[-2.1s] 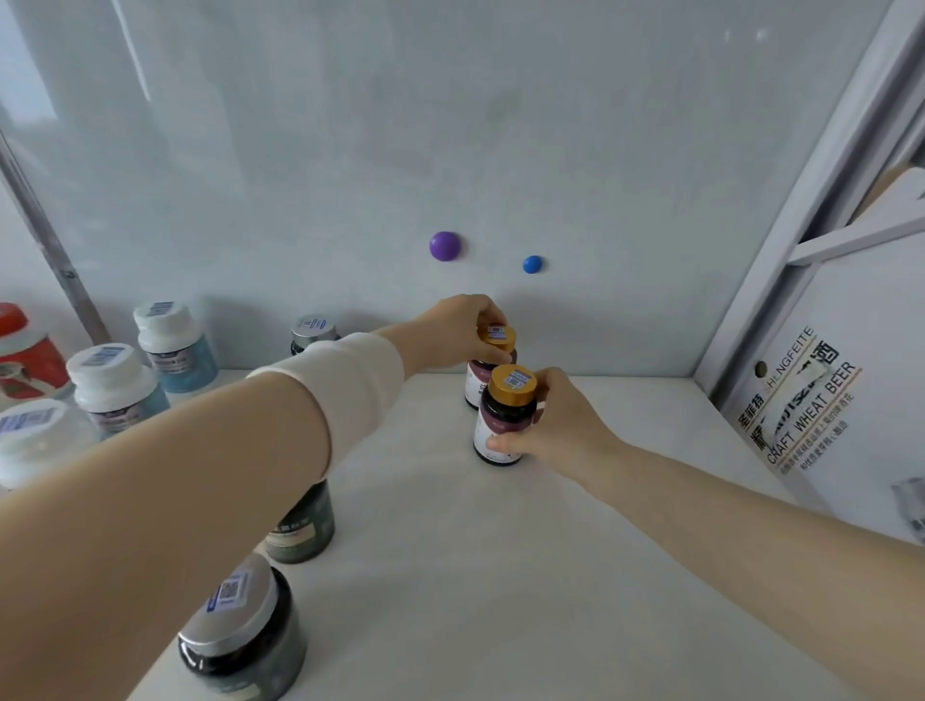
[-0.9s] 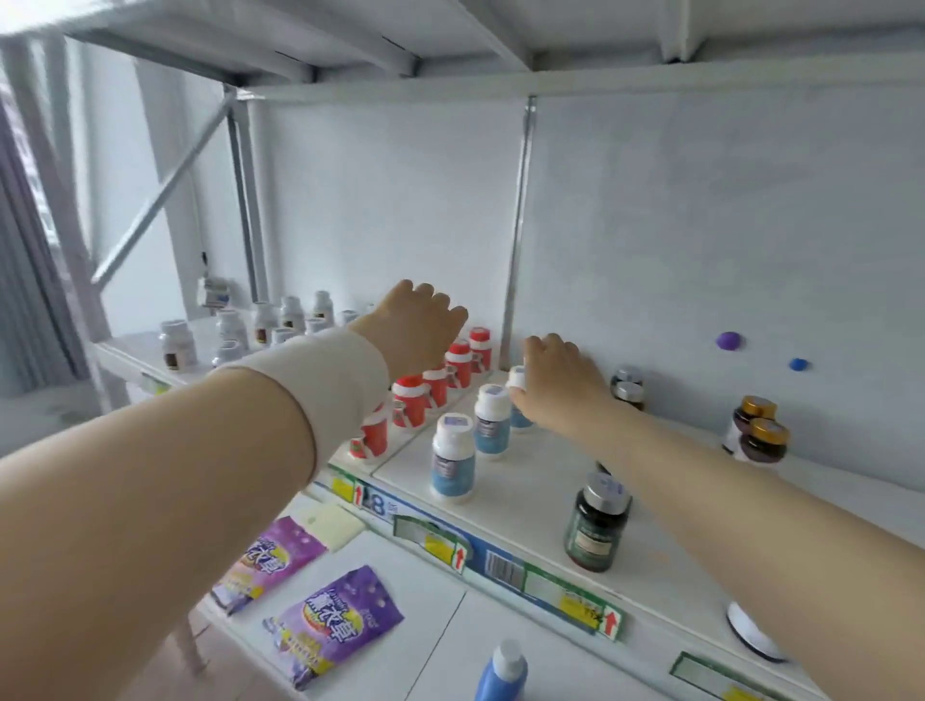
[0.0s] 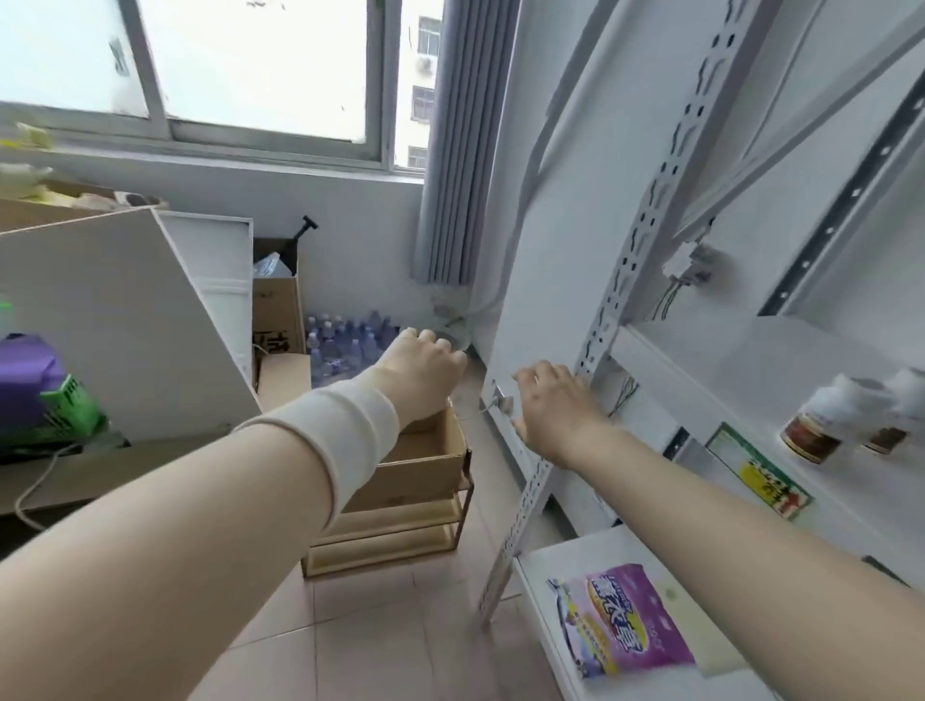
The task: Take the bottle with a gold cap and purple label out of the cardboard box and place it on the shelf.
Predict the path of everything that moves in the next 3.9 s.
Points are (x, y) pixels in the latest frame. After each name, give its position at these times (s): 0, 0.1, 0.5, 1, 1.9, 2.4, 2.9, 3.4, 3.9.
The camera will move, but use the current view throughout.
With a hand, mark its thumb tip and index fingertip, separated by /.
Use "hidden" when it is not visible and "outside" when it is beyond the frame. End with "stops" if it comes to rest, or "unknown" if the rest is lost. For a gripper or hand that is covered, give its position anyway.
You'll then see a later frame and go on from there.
gold-capped bottle with purple label: hidden hidden (417, 461) (417, 461) (412, 466) (402, 453) (387, 383) (420, 360) (607, 518)
gold-capped bottle with purple label: hidden hidden (433, 458) (433, 458) (434, 482) (426, 477) (420, 411) (429, 386) (575, 654)
left hand: (448, 380)/(456, 348) (432, 369)/(435, 342) (381, 380)/(378, 371) (391, 437)/(387, 438) (413, 451)/(410, 454) (401, 439)/(399, 441) (379, 372)/(381, 374) (426, 341)/(432, 346) (640, 485)/(653, 497)
right hand: (511, 407)/(519, 370) (488, 390)/(495, 361) (442, 386)/(443, 373) (430, 428)/(432, 424) (426, 470)/(428, 467) (421, 472)/(428, 459) (411, 403)/(425, 399) (423, 360)/(442, 385) (555, 608)/(610, 628)

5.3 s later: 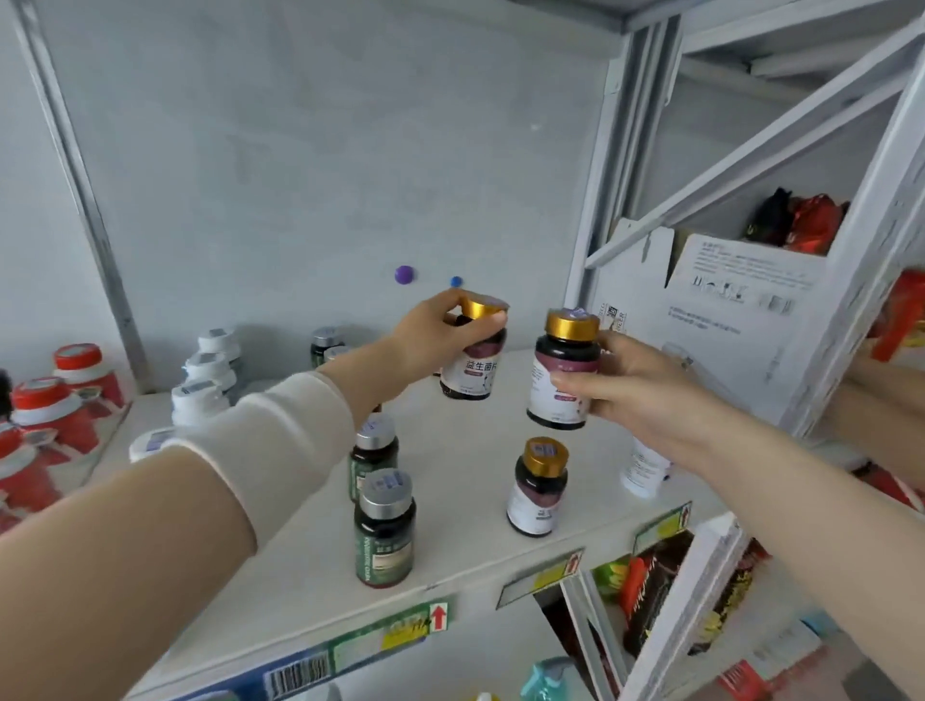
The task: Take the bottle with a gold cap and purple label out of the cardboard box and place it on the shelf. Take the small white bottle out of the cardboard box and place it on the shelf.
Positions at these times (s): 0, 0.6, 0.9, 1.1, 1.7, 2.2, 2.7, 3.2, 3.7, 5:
gold-capped bottle with purple label: (474, 348) (475, 375) (475, 394) stops
gold-capped bottle with purple label: (564, 369) (509, 405) (507, 419) stops
left hand: (505, 313)/(499, 307) (492, 364)/(481, 367) (502, 379)/(475, 379) (500, 381)/(474, 372) (464, 340)/(443, 318) outside unknown
right hand: (548, 384)/(545, 343) (499, 418)/(498, 384) (498, 436)/(493, 398) (496, 442)/(492, 401) (512, 372)/(516, 355) (43, 565)/(56, 460) unknown

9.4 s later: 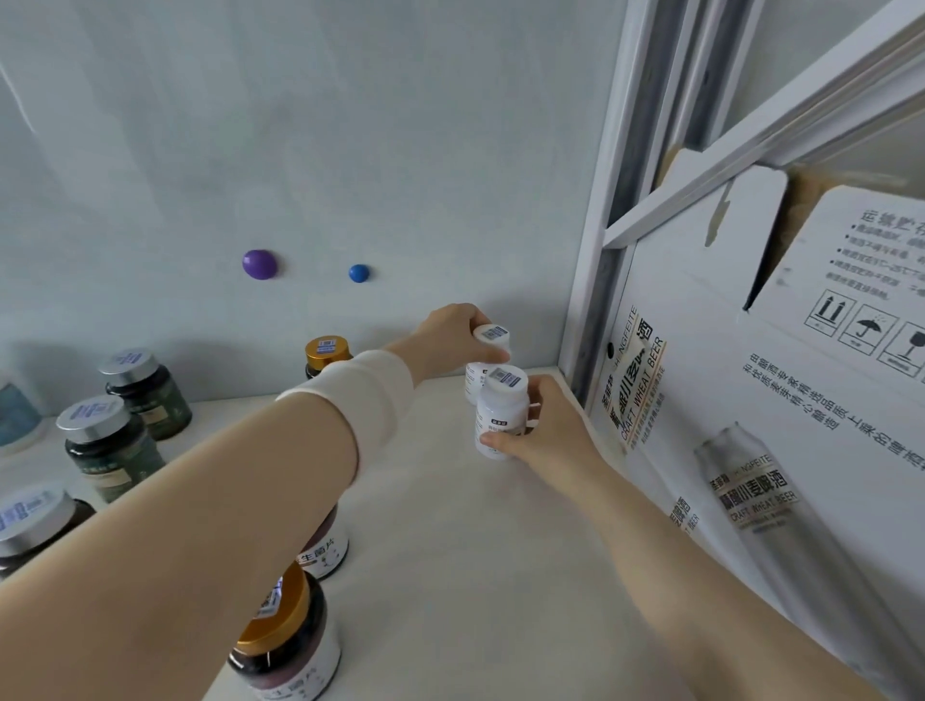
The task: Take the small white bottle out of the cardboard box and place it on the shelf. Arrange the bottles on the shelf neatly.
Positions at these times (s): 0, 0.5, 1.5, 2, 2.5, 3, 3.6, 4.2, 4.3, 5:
left hand: (507, 355)/(491, 334) (500, 321)/(482, 292) unknown
right hand: (478, 434)/(508, 388) (490, 414)/(530, 357) unknown

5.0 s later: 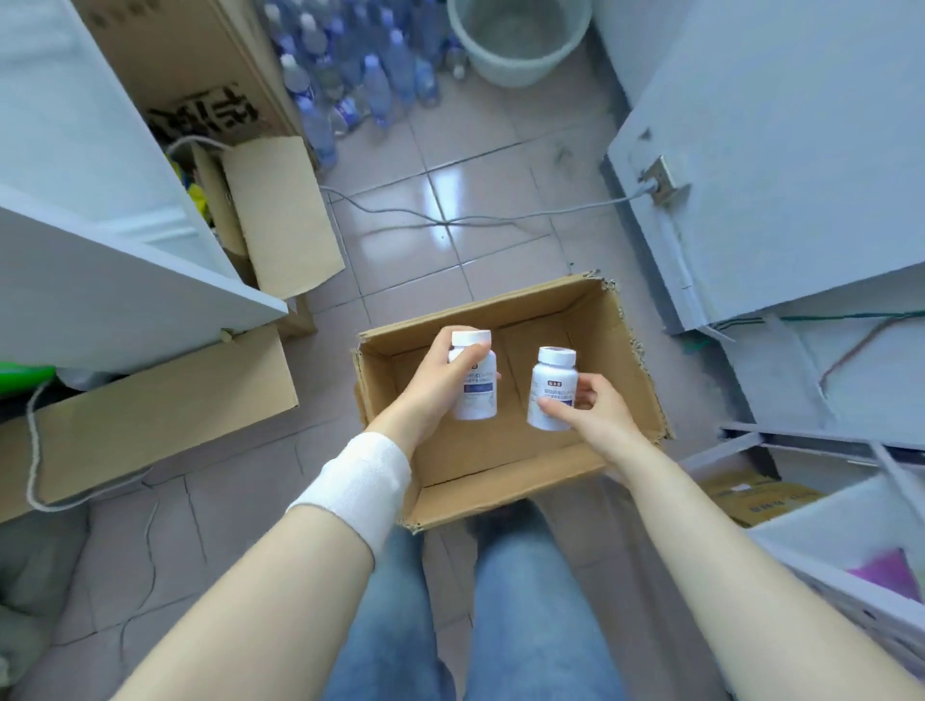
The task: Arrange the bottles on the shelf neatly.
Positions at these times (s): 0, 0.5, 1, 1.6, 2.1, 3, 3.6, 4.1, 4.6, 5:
small white bottle: (473, 376) outside hidden hidden hidden hidden hidden hidden hidden hidden
small white bottle: (552, 389) outside hidden hidden hidden hidden hidden hidden hidden hidden
right hand: (537, 398)/(559, 374) outside unknown

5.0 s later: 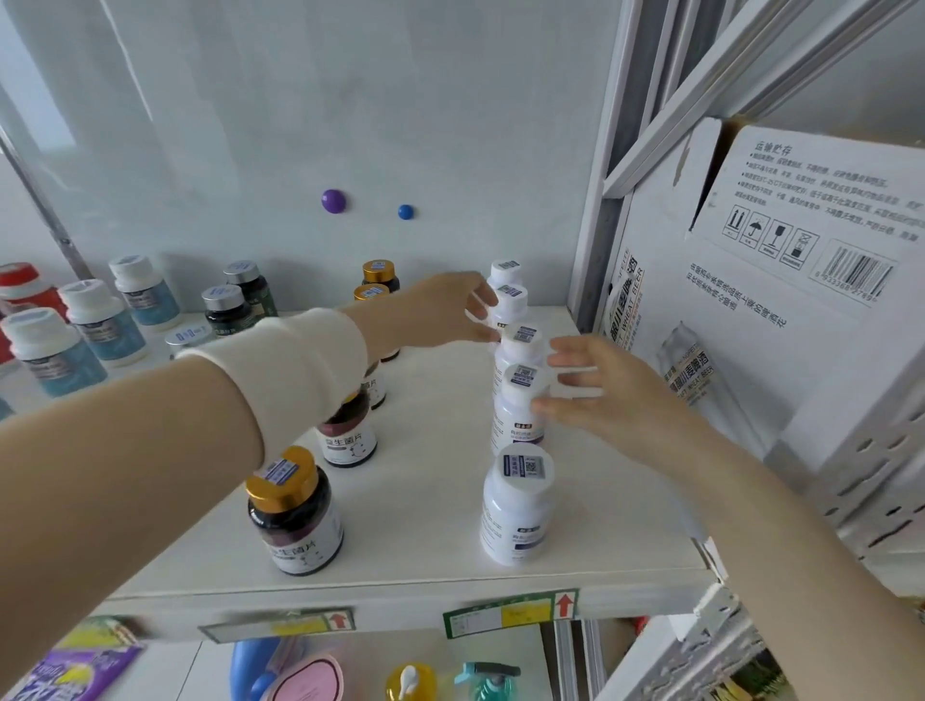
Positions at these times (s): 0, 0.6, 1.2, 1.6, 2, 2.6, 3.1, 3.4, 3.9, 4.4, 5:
gold-capped bottle with purple label: (373, 386) (373, 386) (342, 361) (345, 358) (348, 358) (341, 368) stops
gold-capped bottle with purple label: (345, 429) (345, 429) (340, 414) (336, 412) (335, 414) (325, 424) stops
silver-capped green bottle: (189, 340) (189, 340) (189, 340) (189, 340) (189, 340) (189, 340) (189, 340) (189, 340) (194, 364) (176, 363) (155, 362)
left hand: (501, 332)/(495, 304) (314, 329)/(331, 290) (356, 355)/(366, 315) (355, 355)/(368, 324) (357, 354)/(372, 322) (241, 297)/(263, 271) (117, 349)/(147, 314) (163, 355)/(184, 314) (197, 363)/(213, 324) (193, 361)/(207, 333) (187, 361)/(205, 331)
right hand: (523, 403)/(540, 343) (376, 366)/(377, 296) (325, 445)/(369, 374) (326, 431)/(350, 384) (326, 434)/(351, 386) (259, 341)/(294, 280) (204, 387)/(217, 330) (139, 438)/(197, 364) (136, 447)/(188, 395) (129, 443)/(162, 400) (123, 449)/(174, 392)

